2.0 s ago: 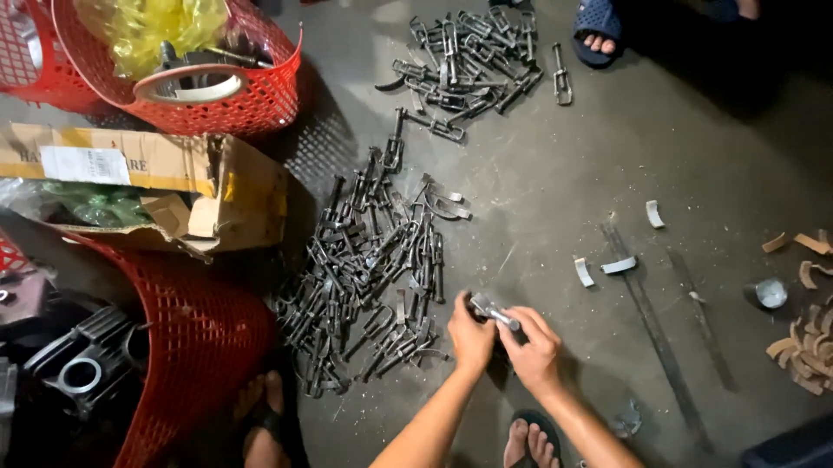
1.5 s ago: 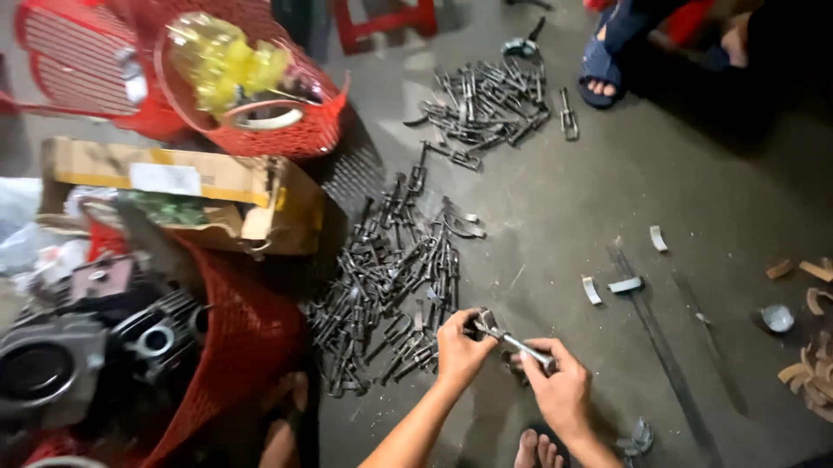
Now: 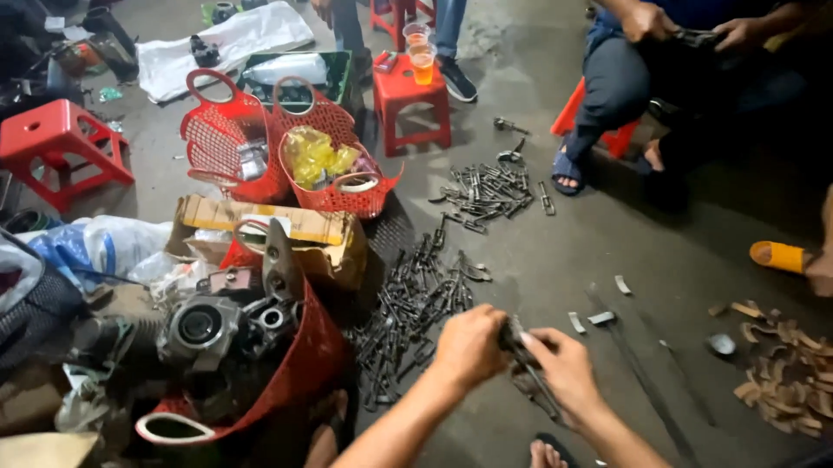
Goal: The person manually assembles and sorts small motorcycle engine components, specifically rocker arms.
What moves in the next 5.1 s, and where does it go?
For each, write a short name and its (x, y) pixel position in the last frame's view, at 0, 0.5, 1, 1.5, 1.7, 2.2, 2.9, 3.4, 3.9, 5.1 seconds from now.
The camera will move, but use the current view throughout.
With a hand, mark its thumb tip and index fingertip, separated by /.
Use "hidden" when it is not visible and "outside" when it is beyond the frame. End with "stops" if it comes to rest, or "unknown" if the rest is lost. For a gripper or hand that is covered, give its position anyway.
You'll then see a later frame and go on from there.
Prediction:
curved metal shoe with bolt clamp attached: (515, 346) (491, 370) (468, 398) (462, 379) (463, 380) (465, 384) (457, 380) (456, 375) (454, 375) (449, 370)
left hand: (505, 348)/(498, 332) (494, 396)/(490, 357) (465, 416)/(459, 377) (458, 396)/(455, 358) (456, 396)/(456, 357) (463, 402)/(460, 362) (448, 391)/(446, 353) (445, 384)/(440, 344) stops
right hand: (529, 341)/(522, 343) (506, 366)/(502, 369) (479, 393)/(480, 398) (474, 379)/(470, 383) (475, 379)/(472, 379) (474, 384)/(474, 384) (470, 421)/(475, 386) (476, 409)/(479, 385) (480, 405)/(494, 400) (474, 403)/(482, 390)

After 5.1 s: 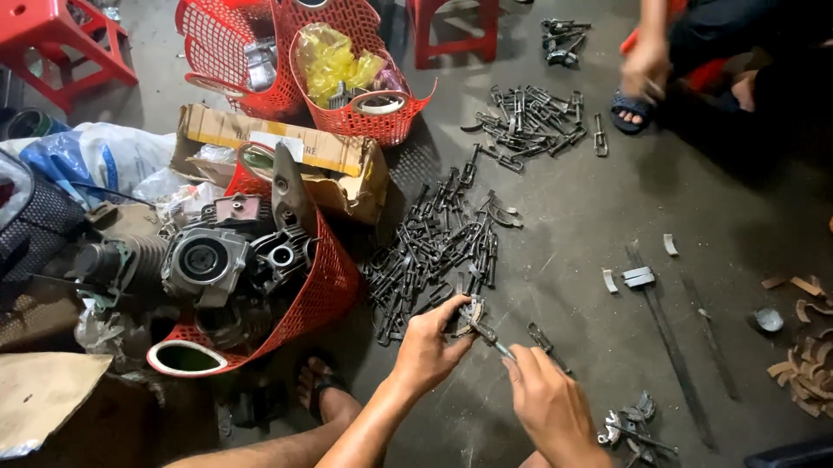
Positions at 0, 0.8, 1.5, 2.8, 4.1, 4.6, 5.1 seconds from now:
curved metal shoe with bolt clamp attached: (480, 326) (484, 330) (483, 336) (497, 368) (479, 366) (470, 372) (482, 351)
left hand: (475, 334)/(469, 298) (479, 343)/(476, 303) (482, 351)/(480, 309) (492, 380)/(498, 338) (472, 369)/(483, 340) (473, 355)/(458, 295) (478, 358)/(483, 313)
right hand: (506, 363)/(515, 349) (508, 362)/(513, 365) (510, 366)/(508, 391) (511, 345)/(504, 351) (495, 390)/(504, 352) (500, 398)/(499, 382) (498, 390)/(486, 401)

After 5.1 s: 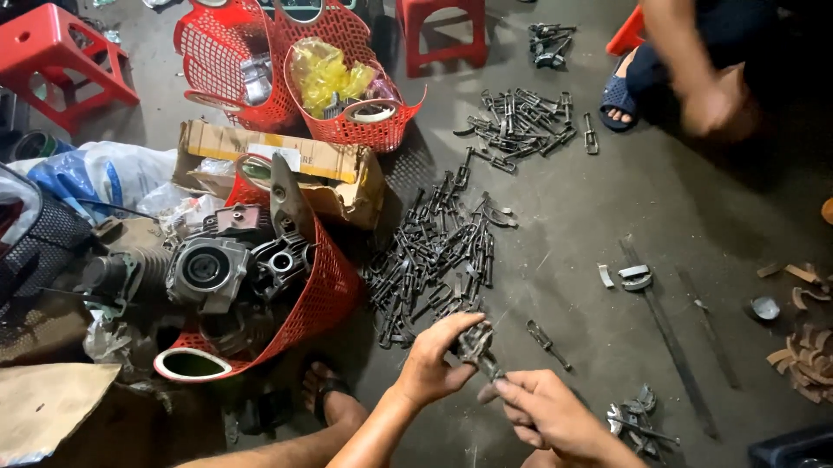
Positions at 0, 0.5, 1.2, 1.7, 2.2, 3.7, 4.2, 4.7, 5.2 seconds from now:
curved metal shoe with bolt clamp attached: (480, 350) (487, 346) (496, 364) (496, 366) (492, 371) (482, 340) (497, 356) (486, 343) (475, 339)
dark metal loop clamp with bolt: (545, 342) (545, 342) (545, 342) (545, 342) (545, 342) (556, 339) (555, 361) (550, 353) (553, 352)
left hand: (476, 357)/(480, 311) (486, 364)/(487, 321) (489, 377)/(494, 339) (489, 382)/(496, 338) (490, 381)/(495, 335) (488, 352)/(486, 325) (493, 372)/(507, 361) (483, 356)/(493, 330) (475, 343)/(476, 309)
right hand: (498, 389)/(486, 400) (507, 366)/(488, 397) (506, 339)/(514, 351) (503, 337)/(518, 356) (494, 337)/(508, 352) (531, 338)/(556, 330) (533, 366)/(546, 348) (540, 343)/(548, 341) (545, 340)/(548, 340)

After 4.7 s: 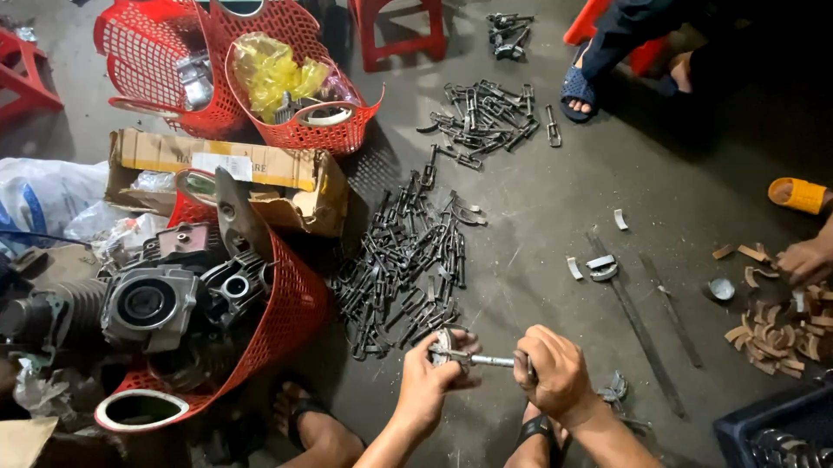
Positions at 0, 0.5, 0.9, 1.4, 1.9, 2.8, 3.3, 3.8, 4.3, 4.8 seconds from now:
curved metal shoe with bolt clamp attached: (462, 355) (450, 351) (448, 351) (447, 348) (450, 340) (520, 300) (589, 367) (609, 378) stops
dark metal loop clamp with bolt: (527, 364) (530, 361) (532, 359) (532, 354) (530, 332) hidden hidden (530, 361) stops
curved metal shoe with pale lining: (604, 274) (604, 274) (604, 274) (604, 274) (604, 274) (604, 274) (604, 274) (604, 274) (604, 274) (607, 229)
dark metal loop clamp with bolt: hidden hidden hidden hidden hidden hidden hidden hidden (436, 254) (491, 299)
left hand: (460, 368)/(468, 340) (451, 357)/(449, 321) (447, 355)/(445, 316) (443, 351)/(441, 310) (425, 323)/(451, 307) (341, 317)/(358, 315) (395, 320)/(390, 315) (451, 271)/(436, 262) (438, 259)/(434, 254) (457, 283)/(457, 286)
right hand: (517, 350)/(524, 348) (521, 345)/(524, 345) (523, 343)/(524, 347) (521, 339)/(521, 343) (509, 326)/(517, 326) (536, 327)/(547, 338) (581, 367)/(595, 364) (528, 341)/(542, 330) (626, 274)/(627, 256) (616, 280)/(605, 265)

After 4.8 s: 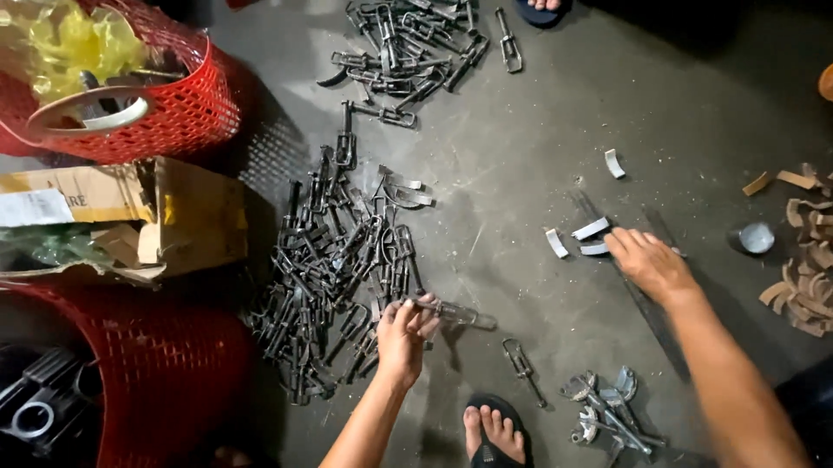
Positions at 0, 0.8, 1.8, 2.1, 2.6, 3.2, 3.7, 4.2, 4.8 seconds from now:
curved metal shoe with pale lining: (595, 248) (480, 316) (499, 308) (488, 301) (486, 302) (484, 312) (474, 317) stops
dark metal loop clamp with bolt: (456, 313) (444, 298) hidden hidden hidden hidden hidden hidden hidden
dark metal loop clamp with bolt: hidden hidden (433, 252) (445, 274) (453, 287) hidden hidden hidden hidden
dark metal loop clamp with bolt: hidden hidden hidden hidden hidden hidden (288, 201) (321, 214) (299, 274)
left hand: (408, 301)/(411, 301) (436, 296)/(437, 296) (416, 251)/(419, 236) (431, 270)/(432, 263) (444, 287)/(442, 278) (335, 284)/(333, 259) (304, 225)/(288, 205) (330, 247)/(323, 217) (292, 271)/(287, 254)
right hand: (625, 255)/(609, 236) (496, 328)/(501, 311) (512, 324)/(520, 310) (497, 317)/(503, 301) (491, 316)/(497, 301) (501, 325)/(508, 309) (506, 332)/(515, 312) stops

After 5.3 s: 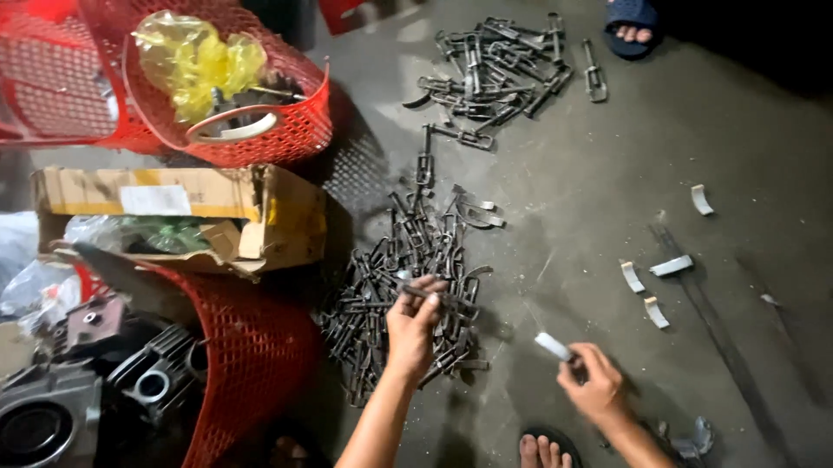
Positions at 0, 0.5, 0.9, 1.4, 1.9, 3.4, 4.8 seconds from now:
curved metal shoe with pale lining: (553, 346) (520, 348) (545, 355) (584, 347) (577, 338) (555, 338) (605, 317)
dark metal loop clamp with bolt: (440, 298) (484, 324) hidden hidden hidden hidden hidden
dark metal loop clamp with bolt: (424, 165) (424, 165) (424, 165) (424, 165) (436, 278) (532, 321) (541, 315)
left hand: (435, 298)/(430, 278) (488, 326)/(489, 309) (448, 295)/(431, 267) (437, 216)/(432, 187) (423, 276)/(426, 283) (529, 329)/(529, 320) (531, 319)/(532, 310)
right hand: (565, 365)/(573, 347) (535, 363)/(541, 345) (554, 376)/(564, 358) (592, 364)/(603, 350) (583, 354)/(594, 340) (560, 353)/(570, 335) (613, 329)/(616, 324)

